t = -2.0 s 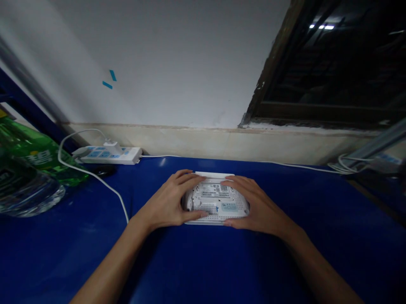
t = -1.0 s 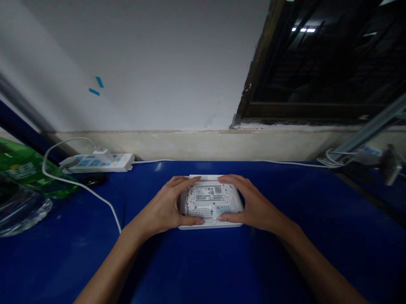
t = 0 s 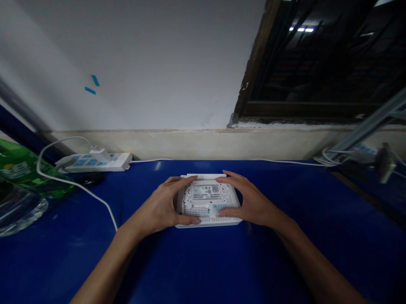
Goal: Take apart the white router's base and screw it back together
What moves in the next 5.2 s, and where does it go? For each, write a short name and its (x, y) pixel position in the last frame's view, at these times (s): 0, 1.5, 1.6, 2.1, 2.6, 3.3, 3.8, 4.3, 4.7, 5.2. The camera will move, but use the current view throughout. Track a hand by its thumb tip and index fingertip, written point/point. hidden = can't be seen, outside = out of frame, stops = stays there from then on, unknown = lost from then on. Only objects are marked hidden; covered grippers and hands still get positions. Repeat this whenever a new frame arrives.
white router: (207, 201) (214, 190) stops
screwdriver with clear handle: hidden (252, 188) (254, 187) (250, 185) (247, 179) (244, 179) (245, 179) (243, 183) (243, 186) (249, 184)
screwdriver shaft with red collar: hidden (242, 169) (244, 167) (237, 185) (224, 166) (217, 174) (223, 174) (225, 180) (228, 179) (236, 182)
left hand: (196, 221)/(198, 179) (208, 212)/(227, 170) (208, 211)/(225, 169) (235, 186)/(239, 185) (219, 163)/(223, 159) (224, 170)/(230, 166) (222, 182)/(227, 180) (222, 181)/(230, 181) (226, 182)/(238, 177) (234, 179)/(232, 162)
right hand: (221, 213)/(218, 180) (248, 181)/(246, 175) (250, 178)/(246, 173) (248, 181)/(240, 181) (247, 178)/(243, 178) (243, 180)/(241, 178) (244, 180)/(242, 177) (241, 184)/(238, 179) (240, 187)/(236, 180) (244, 188)/(238, 182)

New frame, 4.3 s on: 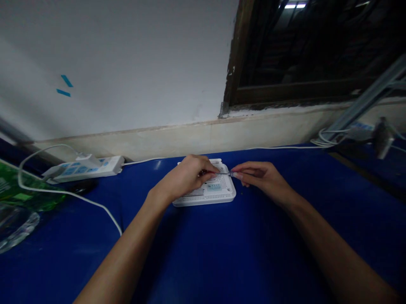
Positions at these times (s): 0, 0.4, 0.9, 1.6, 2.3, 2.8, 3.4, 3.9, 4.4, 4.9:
screwdriver with clear handle: (237, 175) (237, 177) (243, 175) (270, 184) (252, 170) (252, 171) (270, 175) (271, 176) (268, 174) (261, 174)
screwdriver shaft with red collar: (218, 173) (221, 173) (229, 174) (252, 191) (236, 169) (236, 170) (252, 178) (252, 179) (247, 177) (240, 175)
left hand: (214, 174)/(224, 174) (218, 176)/(230, 169) (226, 172)/(224, 154) (210, 206)/(216, 167) (211, 206)/(214, 165) (210, 206)/(215, 166) (210, 205)/(215, 167) (210, 204)/(214, 168) (218, 194)/(211, 162) (218, 194)/(211, 162)
right hand: (234, 176)/(232, 171) (233, 179)/(230, 172) (237, 180)/(232, 174) (259, 192)/(258, 190) (240, 171)/(239, 169) (238, 172)/(238, 171) (258, 178)/(256, 176) (256, 179)/(255, 178) (254, 178)/(251, 175) (246, 176)/(244, 174)

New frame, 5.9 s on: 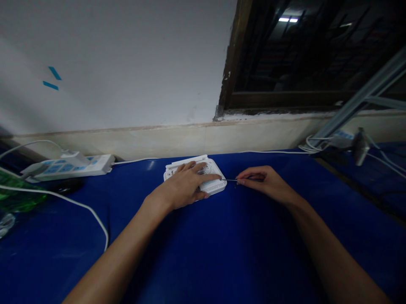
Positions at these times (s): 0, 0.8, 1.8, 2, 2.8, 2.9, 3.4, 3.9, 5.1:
screwdriver with clear handle: (252, 179) (264, 181) (242, 187) (241, 187) (242, 187) (242, 187) (244, 186) (227, 183) (213, 180)
screwdriver shaft with red collar: (233, 180) (246, 184) (223, 192) (223, 192) (224, 192) (224, 192) (225, 191) (214, 192) (209, 191)
left hand: (205, 195)/(222, 177) (208, 186)/(204, 166) (206, 180)/(196, 162) (207, 191)/(200, 166) (211, 193)/(203, 167) (211, 193)/(203, 167) (211, 193)/(204, 167) (184, 210)/(196, 167) (188, 211)/(195, 168)
right hand: (238, 182)/(236, 180) (250, 185)/(248, 183) (228, 193)/(226, 190) (228, 192)/(227, 190) (229, 192)/(227, 191) (229, 192)/(227, 191) (230, 191)/(229, 190) (222, 189)/(216, 192) (212, 184)/(207, 166)

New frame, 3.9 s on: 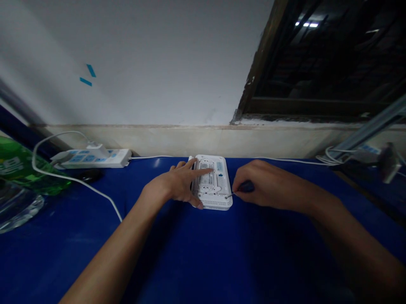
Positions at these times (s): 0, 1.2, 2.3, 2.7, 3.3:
screwdriver with clear handle: (245, 187) (234, 183) (235, 183) (235, 186) (236, 187)
left hand: (199, 210)/(211, 168) (203, 212)/(210, 169) (206, 213)/(211, 171) stops
right hand: (240, 194)/(233, 196) (232, 187)/(230, 169) (230, 192)/(230, 168) (239, 188)/(232, 170) (236, 189)/(230, 177)

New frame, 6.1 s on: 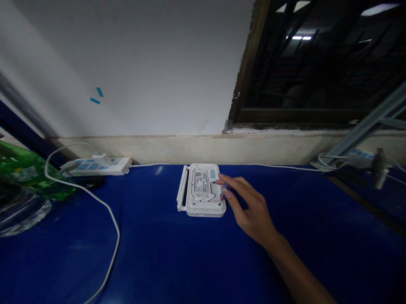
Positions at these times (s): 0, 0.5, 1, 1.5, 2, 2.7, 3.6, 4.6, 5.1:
right hand: (227, 192)/(219, 175) (218, 193)/(213, 182) (224, 190)/(217, 180) (221, 189)/(214, 177) (227, 188)/(218, 175) (223, 189)/(217, 180) (225, 191)/(213, 178) (223, 190)/(213, 182) (219, 191)/(212, 181)

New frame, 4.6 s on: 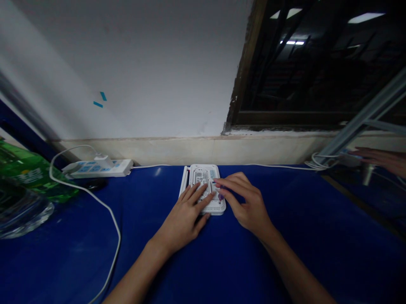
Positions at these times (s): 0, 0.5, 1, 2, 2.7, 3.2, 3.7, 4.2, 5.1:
white router: (203, 189) (203, 189) (204, 189) (201, 201) (198, 197) stops
screwdriver with clear handle: (221, 192) (222, 191) (223, 189) (236, 184) (226, 193) (220, 193) (220, 195) (221, 195) (221, 192)
left hand: (207, 214)/(217, 193) (207, 214)/(216, 193) (207, 214)/(216, 193) (214, 228)/(206, 193) (203, 219)/(206, 190) (207, 217)/(208, 192) stops
right hand: (222, 189)/(213, 181) (219, 189)/(212, 180) (220, 191)/(214, 182) (229, 193)/(232, 169) (229, 192)/(223, 179) (221, 195)/(213, 185) (220, 192)/(213, 183) (223, 190)/(214, 179) (225, 189)/(213, 176)

